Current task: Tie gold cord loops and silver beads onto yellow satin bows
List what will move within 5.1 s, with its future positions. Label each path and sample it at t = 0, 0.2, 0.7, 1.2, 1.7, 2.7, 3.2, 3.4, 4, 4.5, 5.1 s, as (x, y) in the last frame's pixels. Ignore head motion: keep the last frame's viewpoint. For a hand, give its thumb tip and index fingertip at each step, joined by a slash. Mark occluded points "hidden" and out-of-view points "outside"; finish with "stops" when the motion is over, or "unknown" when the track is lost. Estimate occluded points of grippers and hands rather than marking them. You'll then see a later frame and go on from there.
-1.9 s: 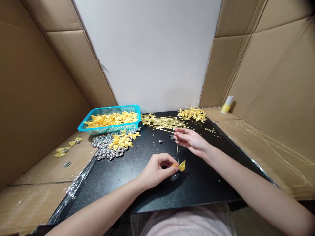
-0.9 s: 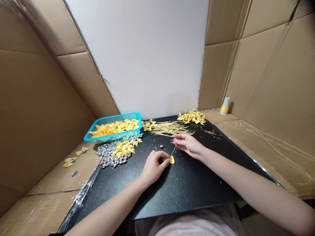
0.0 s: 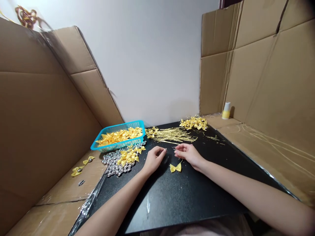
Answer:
yellow satin bow: (176, 168) (176, 168) (176, 168) (176, 168) (168, 157) (184, 161) (183, 161) (181, 158) (168, 146) (172, 152) (175, 153)
thin gold cord: (180, 161) (180, 162) (179, 162) (178, 161) (168, 144) (177, 154) (181, 152) (181, 150) (173, 148) hidden hidden
silver bead: (165, 150) (167, 150) (169, 150) (170, 153) (174, 156) (182, 163) (182, 162) (181, 160) (176, 159) (171, 158) hidden
left hand: (167, 150)/(168, 153) (168, 150)/(170, 152) (170, 152)/(171, 151) (171, 153)/(171, 154) (169, 132)/(167, 135) (182, 160)/(181, 157) (180, 158)/(179, 159) (179, 155)/(177, 153) (169, 148)/(167, 147) (172, 151)/(171, 152) (179, 158)/(180, 148)
right hand: (173, 153)/(176, 149) (171, 155)/(176, 151) (171, 155)/(176, 152) (170, 157)/(174, 154) (172, 150)/(174, 147) (174, 147)/(175, 149) (178, 141)/(179, 142) (179, 140)/(180, 141) (179, 145)/(178, 146) (178, 152)/(177, 153) (176, 146)/(178, 148)

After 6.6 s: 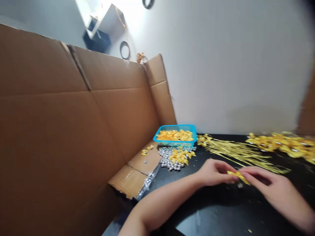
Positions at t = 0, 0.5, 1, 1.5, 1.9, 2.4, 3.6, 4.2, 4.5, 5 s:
yellow satin bow: (238, 176) (236, 168) (239, 168) (240, 169) (240, 169) (239, 169) (241, 169) (240, 173) (242, 174) (243, 175)
silver bead: (240, 186) (240, 183) hidden hidden hidden hidden hidden (243, 189) (249, 190) (249, 193)
left hand: (243, 181)/(240, 176) (241, 173)/(231, 165) (242, 170)/(233, 169) (241, 171)/(232, 171) (238, 171)/(232, 171) (236, 171)/(233, 171) (236, 174)/(237, 178) (241, 176)/(236, 167) (244, 181)/(240, 167) (246, 181)/(246, 169)
right hand: (246, 177)/(244, 178) (247, 173)/(241, 175) (247, 179)/(250, 186) (247, 181)/(251, 188) (247, 180)/(251, 187) (247, 180)/(251, 188) (245, 176)/(245, 182) (246, 178)/(242, 180) (247, 178)/(245, 183) (246, 178)/(244, 184)

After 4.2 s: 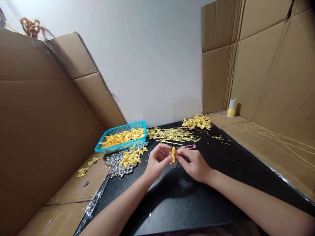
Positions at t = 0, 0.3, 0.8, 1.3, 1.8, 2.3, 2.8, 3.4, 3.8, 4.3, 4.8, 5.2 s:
yellow satin bow: (173, 155) (174, 155) (174, 156) (173, 154) (174, 154) (175, 155) (177, 156) (184, 168) (182, 168) (182, 166) (178, 162) (184, 179)
thin gold cord: hidden hidden hidden hidden hidden hidden (177, 162) (186, 155) (185, 156) (185, 154) (185, 150) (181, 163)
silver bead: (175, 167) (178, 165) (178, 168) (177, 164) (176, 163) (176, 163) (177, 165) (183, 172) hidden hidden hidden hidden
left hand: (173, 157)/(171, 151) (175, 160)/(173, 150) (176, 159)/(176, 150) (174, 156)/(174, 147) (175, 155)/(176, 149) (176, 156)/(177, 149) (175, 156)/(178, 154) (185, 168)/(186, 171) (186, 174)/(185, 170) (186, 170)/(187, 168) (180, 165)/(183, 162) (183, 182)/(183, 183)
right hand: (177, 157)/(174, 160) (177, 157)/(176, 161) (176, 157)/(175, 162) (176, 154)/(174, 158) (177, 150)/(176, 150) (175, 153)/(174, 153) (174, 150)/(175, 150) (184, 135)/(185, 136) (180, 141)/(182, 138) (182, 138)/(185, 136) (184, 136)/(188, 134) (175, 148)/(179, 146)

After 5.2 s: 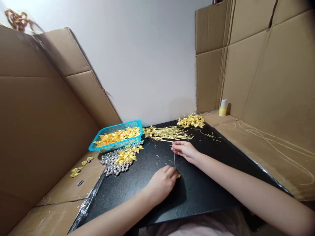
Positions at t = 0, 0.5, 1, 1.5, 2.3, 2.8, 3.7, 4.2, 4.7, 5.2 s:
thin gold cord: (175, 159) (168, 162) stops
gold cord for loop: hidden (161, 140) (165, 141) (166, 143) (163, 143) (165, 146) (163, 150) stops
left hand: (177, 177)/(177, 178) (194, 188)/(183, 179) (190, 189)/(183, 180) (161, 152)/(163, 150) (157, 149)/(159, 152) (162, 148)/(161, 150) (161, 151)/(163, 150) (164, 151)/(164, 148) stops
right hand: (170, 145)/(173, 144) (163, 149)/(165, 145) (169, 141)/(170, 141) (170, 142)/(170, 138) (173, 145)/(170, 148) (169, 147)/(172, 149) (168, 150)/(172, 149) stops

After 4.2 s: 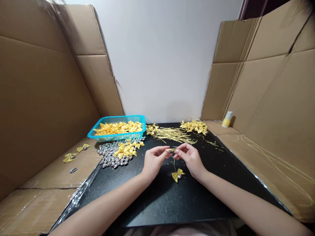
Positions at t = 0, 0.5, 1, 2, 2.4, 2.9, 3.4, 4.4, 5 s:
yellow satin bow: (177, 174) (177, 174) (177, 174) (177, 174) (177, 174) (177, 174) (178, 172) (177, 162) (178, 162)
thin gold cord: (174, 165) (174, 165) (174, 165) (174, 165) (174, 165) (174, 165) (174, 160) (173, 154) (173, 153)
silver bead: (180, 177) (180, 177) (180, 177) (180, 177) (180, 177) (180, 177) (180, 175) (180, 166) hidden
gold cord for loop: (172, 150) (172, 150) (172, 150) (173, 153) (172, 152) (172, 153) (180, 166) (182, 169) (179, 170)
left hand: (171, 150)/(170, 148) (172, 151)/(171, 149) (171, 151)/(170, 148) (173, 153)/(171, 151) (173, 153)/(170, 150) (171, 154)/(171, 150) (179, 177)/(174, 172) (179, 164)/(178, 166) (182, 165)/(178, 169)
right hand: (175, 150)/(179, 151) (175, 150)/(178, 150) (174, 150)/(178, 151) (171, 153)/(175, 152) (172, 153)/(176, 151) (174, 154)/(179, 150) (182, 166)/(183, 154) (180, 161)/(186, 157) (180, 162)/(185, 160)

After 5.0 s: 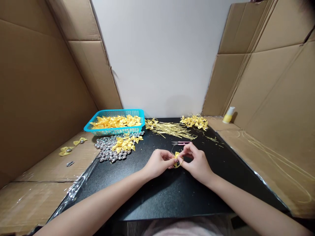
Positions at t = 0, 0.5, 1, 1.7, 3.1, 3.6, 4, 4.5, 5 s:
yellow satin bow: (177, 158) (175, 157) (174, 158) (174, 160) (168, 149) (170, 149) (173, 150) (174, 154) (175, 156)
thin gold cord: (172, 149) (172, 149) (172, 149) hidden (159, 149) (163, 156) (165, 155) (166, 156) (168, 157)
silver bead: hidden hidden hidden hidden (170, 151) (173, 150) (175, 152) (176, 156) (177, 157)
gold cord for loop: (178, 166) (176, 162) (175, 161) (176, 162) (179, 152) (178, 154) (180, 153) stops
left hand: (181, 160)/(177, 164) (176, 159)/(175, 163) (174, 160)/(173, 166) (177, 160)/(175, 164) (171, 152)/(167, 155) (172, 150)/(169, 153) (175, 153)/(171, 155) (175, 157)/(170, 157) (175, 157)/(172, 157)
right hand: (179, 158)/(184, 156) (178, 157)/(171, 151) (176, 156)/(173, 158) (176, 157)/(178, 162) (187, 151)/(188, 153) (180, 153)/(181, 154) (185, 158)/(184, 160) (188, 145)/(189, 146) (183, 146)/(184, 147)

